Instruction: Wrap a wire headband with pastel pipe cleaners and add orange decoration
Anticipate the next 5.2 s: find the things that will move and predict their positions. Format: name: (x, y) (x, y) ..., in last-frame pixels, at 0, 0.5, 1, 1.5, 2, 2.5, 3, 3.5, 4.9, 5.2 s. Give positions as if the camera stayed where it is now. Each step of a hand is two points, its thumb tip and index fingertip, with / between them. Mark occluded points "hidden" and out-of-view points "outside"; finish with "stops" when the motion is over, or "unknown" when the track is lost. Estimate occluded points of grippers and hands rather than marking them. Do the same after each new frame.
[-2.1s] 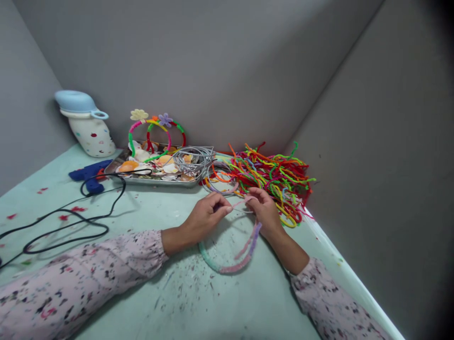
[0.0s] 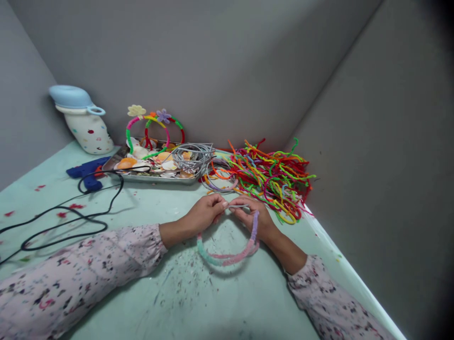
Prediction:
pastel wrapped wire headband: (224, 263) (222, 260) (216, 251) (217, 248) (226, 269) (227, 263) (227, 264) (227, 264) (226, 262) (223, 255)
pink pipe cleaner: (254, 250) (253, 248) (249, 248) (250, 247) (242, 237) (237, 235) (236, 233) (231, 215) (235, 185) (242, 180)
left hand: (230, 203)/(224, 211) (232, 204)/(226, 212) (231, 206)/(225, 214) (232, 206)/(226, 212) (232, 205)/(226, 215) (229, 201)/(226, 210) (227, 205)/(230, 203) (228, 205)/(229, 204) (227, 204)/(227, 202) (224, 201)/(223, 198)
right hand: (233, 209)/(228, 207) (234, 210)/(229, 208) (236, 210)/(230, 208) (236, 209)/(229, 207) (237, 205)/(233, 200) (238, 205)/(236, 205) (239, 205)/(237, 206) (237, 205)/(235, 206) (233, 202)/(229, 201) (230, 198)/(227, 199)

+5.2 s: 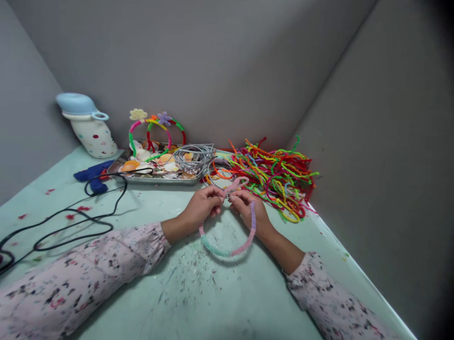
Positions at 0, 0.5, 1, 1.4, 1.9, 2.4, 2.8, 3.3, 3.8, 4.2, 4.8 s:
pastel wrapped wire headband: (226, 254) (219, 252) (214, 262) (213, 260) (214, 256) (216, 257) (219, 257) (220, 257) (217, 253) (215, 255) (214, 256)
pink pipe cleaner: (243, 179) (241, 176) (238, 180) (234, 177) (233, 175) (234, 176) (234, 177) (232, 174) stops
left hand: (226, 200)/(225, 198) (217, 197)/(214, 194) (207, 204)/(207, 201) (207, 202)/(206, 200) (207, 201)/(207, 198) (206, 203)/(206, 200) (207, 204)/(207, 204) (206, 201)/(207, 199) (203, 199)/(205, 197) stops
right hand: (231, 198)/(229, 198) (223, 192)/(221, 195) (216, 198)/(214, 201) (215, 197)/(213, 199) (215, 195)/(213, 197) (216, 195)/(213, 197) (216, 196)/(213, 197) (216, 195)/(211, 196) (216, 193)/(212, 196) (215, 194)/(211, 200) (215, 195)/(213, 203)

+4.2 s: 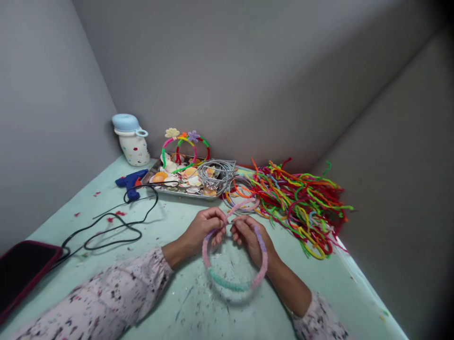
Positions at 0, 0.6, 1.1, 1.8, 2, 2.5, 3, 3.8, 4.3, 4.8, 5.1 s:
pastel wrapped wire headband: (234, 287) (233, 288) (236, 292) (233, 291) (233, 288) (233, 288) (234, 284) (235, 282) (235, 274) (234, 267) (236, 270)
pink pipe cleaner: (254, 200) (255, 203) (252, 198) (255, 203) (256, 204) (261, 211) (265, 216) (263, 216) (255, 211) (247, 200) (246, 198)
left hand: (224, 225)/(226, 223) (224, 225)/(225, 224) (225, 222)/(227, 224) (230, 224)/(228, 228) (230, 223)/(228, 229) (233, 222)/(228, 234) (233, 223)/(228, 235) (235, 224)/(229, 235) (233, 222)/(228, 234) (229, 218)/(227, 230) (230, 218)/(226, 230)
right hand: (237, 220)/(232, 224) (237, 221)/(234, 228) (238, 222)/(234, 227) (238, 222)/(236, 226) (239, 221)/(237, 227) (238, 222)/(236, 227) (237, 221)/(236, 229) (237, 221)/(235, 225) (241, 220)/(239, 213) (243, 225)/(243, 217) (240, 225)/(237, 224)

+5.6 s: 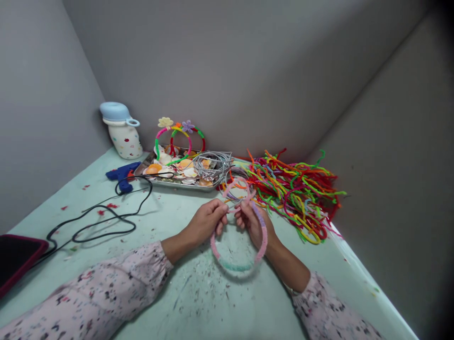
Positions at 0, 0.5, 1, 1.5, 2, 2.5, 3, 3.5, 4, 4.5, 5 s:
pastel wrapped wire headband: (238, 268) (247, 267) (248, 263) (248, 267) (246, 270) (241, 271) (234, 267) (226, 258) (225, 256) (216, 245) (215, 244)
pink pipe cleaner: (246, 186) (249, 187) (259, 189) (265, 201) (264, 205) (260, 205) (257, 203) (256, 203) (255, 202) (252, 199) (252, 199)
left hand: (229, 206)/(226, 217) (232, 212)/(232, 214) (233, 210)/(231, 213) (235, 212)/(231, 216) stops
right hand: (243, 203)/(236, 210) (245, 202)/(239, 210) (234, 211)/(233, 213) (234, 212)/(234, 213) (234, 213)/(235, 216) (233, 214)/(234, 216) (233, 215)/(234, 217) (233, 215)/(234, 218) (233, 215)/(233, 218) (234, 216)/(235, 221) (234, 216)/(235, 221)

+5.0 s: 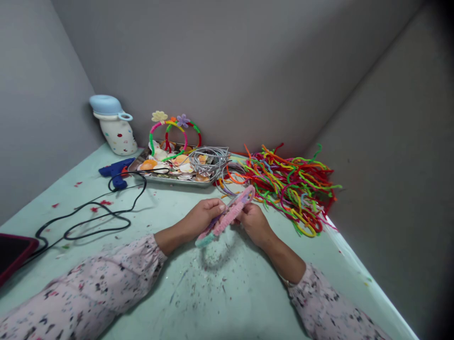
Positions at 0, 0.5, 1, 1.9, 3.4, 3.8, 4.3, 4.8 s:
pastel wrapped wire headband: (211, 237) (213, 237) (228, 259) (231, 260) (219, 252) (221, 254) (225, 255) (233, 259)
pink pipe cleaner: (248, 192) (249, 192) (255, 193) (252, 189) (266, 210) (266, 207) (265, 201) (264, 198)
right hand: (230, 209)/(232, 214) (230, 208)/(231, 212) (239, 200)/(239, 202) (241, 198)/(240, 192) (230, 208)/(228, 210) (229, 207)/(232, 206) (230, 205)/(231, 208) (228, 206)/(228, 209)

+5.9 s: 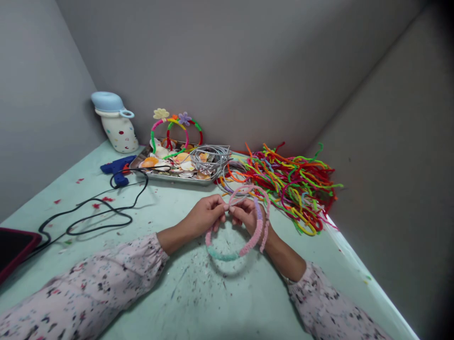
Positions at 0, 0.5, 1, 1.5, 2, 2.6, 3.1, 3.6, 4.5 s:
pastel wrapped wire headband: (230, 257) (232, 261) (237, 270) (238, 271) (238, 265) (232, 263) (235, 263) (233, 265) (230, 257)
pink pipe cleaner: (267, 197) (268, 199) (268, 198) (270, 199) (268, 198) (270, 201) (269, 200) (268, 205) (256, 215)
right hand: (230, 208)/(229, 209) (231, 207)/(231, 208) (233, 209)/(232, 210) (234, 209)/(233, 211) (238, 201)/(233, 205) (236, 202)/(232, 202) (237, 202)/(234, 204) (233, 203)/(231, 204) (230, 208)/(231, 199)

